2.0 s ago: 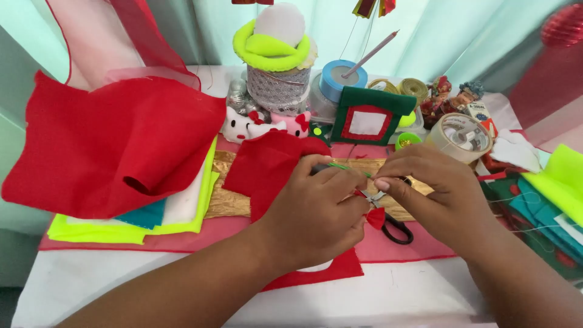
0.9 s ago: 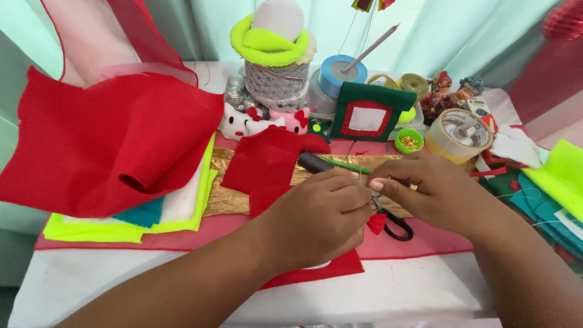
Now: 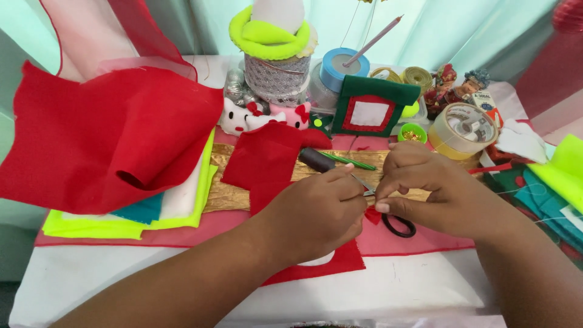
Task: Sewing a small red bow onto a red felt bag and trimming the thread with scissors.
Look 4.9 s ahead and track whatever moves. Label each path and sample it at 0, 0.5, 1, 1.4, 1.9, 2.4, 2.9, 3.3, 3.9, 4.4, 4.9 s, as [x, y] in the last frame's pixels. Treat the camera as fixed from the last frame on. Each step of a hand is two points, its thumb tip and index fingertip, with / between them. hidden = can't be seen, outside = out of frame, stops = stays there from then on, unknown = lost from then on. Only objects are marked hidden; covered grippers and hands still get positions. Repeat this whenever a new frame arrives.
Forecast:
small red felt bow with gold thread: [372, 215] [359, 175] [355, 167] [353, 162] [384, 208] [392, 210] [368, 181] [358, 169] [361, 173] [354, 163] [376, 197]
left hand: [365, 211]/[358, 216] [348, 177]/[348, 180] [345, 173]/[345, 169] [340, 167]/[339, 166] [370, 210]/[375, 200] [379, 204]/[381, 200] [357, 184]/[362, 175] [349, 174]/[354, 178] [352, 178]/[355, 181] [342, 169]/[343, 164] [365, 195]/[373, 183]
right hand: [376, 206]/[375, 207] [372, 201]/[360, 203] [373, 191]/[360, 189] [362, 194]/[363, 199] [399, 153]/[404, 158] [381, 169]/[391, 174] [383, 174]/[376, 182] [389, 161]/[379, 159] [361, 191]/[357, 191] [370, 191]/[364, 190] [377, 178]/[368, 178]

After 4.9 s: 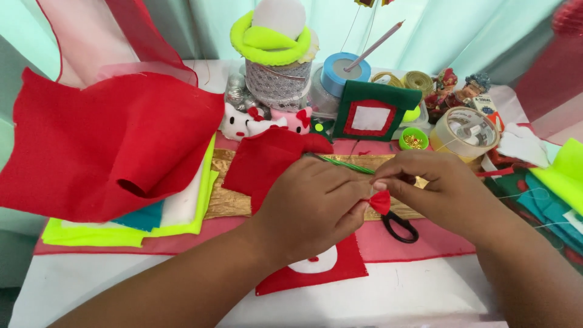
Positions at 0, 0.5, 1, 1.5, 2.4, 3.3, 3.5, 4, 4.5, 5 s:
small red felt bow with gold thread: [378, 201] [370, 204] [362, 187] [360, 179] [360, 171] [352, 187] [367, 204] [352, 170] [346, 164] [359, 183]
left hand: [367, 200]/[376, 188] [359, 202]/[354, 202] [353, 190]/[353, 184] [350, 183]/[348, 179] [350, 183]/[352, 187] [344, 194]/[344, 192] [354, 205]/[358, 203] [338, 176]/[341, 173] [336, 170]/[340, 167] [351, 183]/[353, 181]
right hand: [379, 182]/[369, 182] [372, 196]/[374, 200] [373, 205]/[364, 203] [365, 211]/[360, 206] [358, 196]/[354, 193] [383, 179]/[374, 181] [380, 170]/[371, 170] [366, 204]/[346, 198] [370, 204]/[350, 194] [376, 198]/[359, 192]

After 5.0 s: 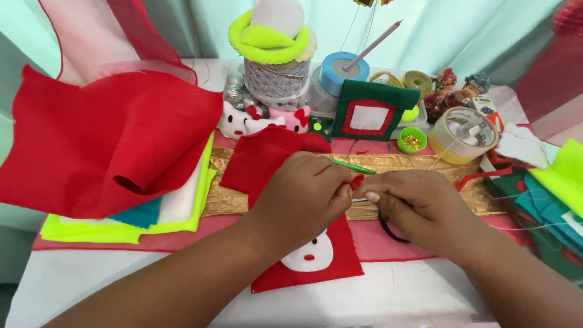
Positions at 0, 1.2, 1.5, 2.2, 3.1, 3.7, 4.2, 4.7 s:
small red felt bow with gold thread: [355, 182] [371, 195] [356, 180] [358, 168] [347, 165] [347, 164] [357, 178] [356, 176]
left hand: [347, 182]/[349, 181] [360, 196]/[361, 196] [346, 183]/[347, 181] [347, 175]/[353, 175] [336, 169]/[343, 166] [336, 166]/[342, 168] [348, 181]/[351, 182] [347, 179]/[356, 175]
right hand: [372, 198]/[355, 191] [375, 197]/[359, 194] [368, 194]/[359, 196] [353, 205]/[351, 202] [369, 181]/[370, 155] [364, 189]/[357, 195] [373, 175]/[367, 182] [364, 174]/[357, 176]

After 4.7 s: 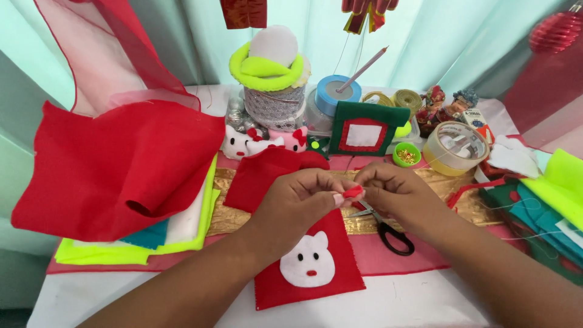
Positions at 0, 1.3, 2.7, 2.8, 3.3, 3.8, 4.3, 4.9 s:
small red felt bow with gold thread: [352, 192] [353, 196] [356, 206] [354, 199] [353, 198] [353, 199] [349, 191] [353, 194]
left hand: [341, 196]/[350, 192] [339, 202]/[347, 198] [346, 208]/[350, 203] [343, 204]/[348, 199] [341, 206]/[349, 202] [343, 201]/[347, 200] [337, 197]/[342, 191] [345, 199]/[350, 195]
right hand: [359, 189]/[353, 192] [365, 191]/[360, 184] [357, 190]/[347, 178] [357, 194]/[351, 182] [357, 191]/[349, 187] [355, 199]/[351, 189] [353, 203]/[348, 193] [352, 199]/[353, 199]

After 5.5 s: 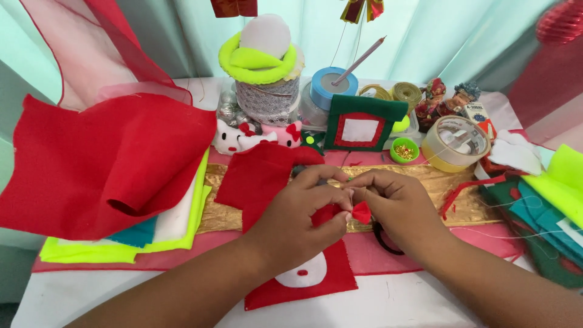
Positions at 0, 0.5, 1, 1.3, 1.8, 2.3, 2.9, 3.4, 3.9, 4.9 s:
small red felt bow with gold thread: [357, 212] [345, 189] [343, 187] [343, 185] [348, 195] [344, 189] [354, 209] [348, 190] [346, 185] [347, 183]
left hand: [348, 213]/[351, 214] [334, 194]/[342, 192] [329, 193]/[334, 187] [327, 194]/[334, 189] [336, 196]/[343, 195] [332, 193]/[335, 197] [341, 207]/[350, 206] [340, 197]/[346, 190] stops
right hand: [356, 191]/[345, 195] [355, 189]/[349, 185] [353, 186]/[345, 183] [356, 186]/[350, 183] [363, 212]/[355, 214] [367, 210]/[360, 217] [377, 188]/[375, 196] [365, 206]/[359, 212] [351, 208]/[342, 207] [339, 205]/[330, 191]

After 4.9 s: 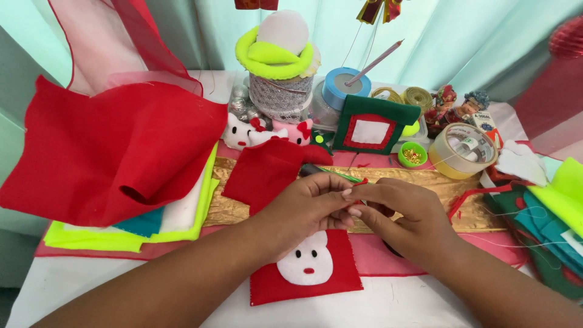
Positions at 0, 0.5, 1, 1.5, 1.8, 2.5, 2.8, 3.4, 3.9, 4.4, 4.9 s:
small red felt bow with gold thread: [360, 185] [344, 169] [348, 175] [350, 176] [349, 174] [363, 195] [364, 189] [367, 195] [371, 196] [374, 179] [371, 181]
left hand: [353, 194]/[358, 194] [342, 179]/[344, 180] [346, 188]/[346, 185] [343, 188]/[345, 181] [340, 187]/[345, 179] [350, 202]/[358, 198] [356, 201]/[359, 171] [352, 221]/[359, 217] [355, 219]/[358, 231] [346, 206]/[362, 195] [346, 183]/[354, 179]
right hand: [352, 206]/[344, 192] [357, 221]/[348, 219] [335, 227]/[330, 230] [369, 199]/[358, 188] [376, 182]/[369, 176] [379, 169]/[370, 167] [388, 168]/[382, 162] [388, 171]/[384, 161] [389, 168]/[384, 163] [396, 164]/[392, 157] [394, 177]/[389, 168]

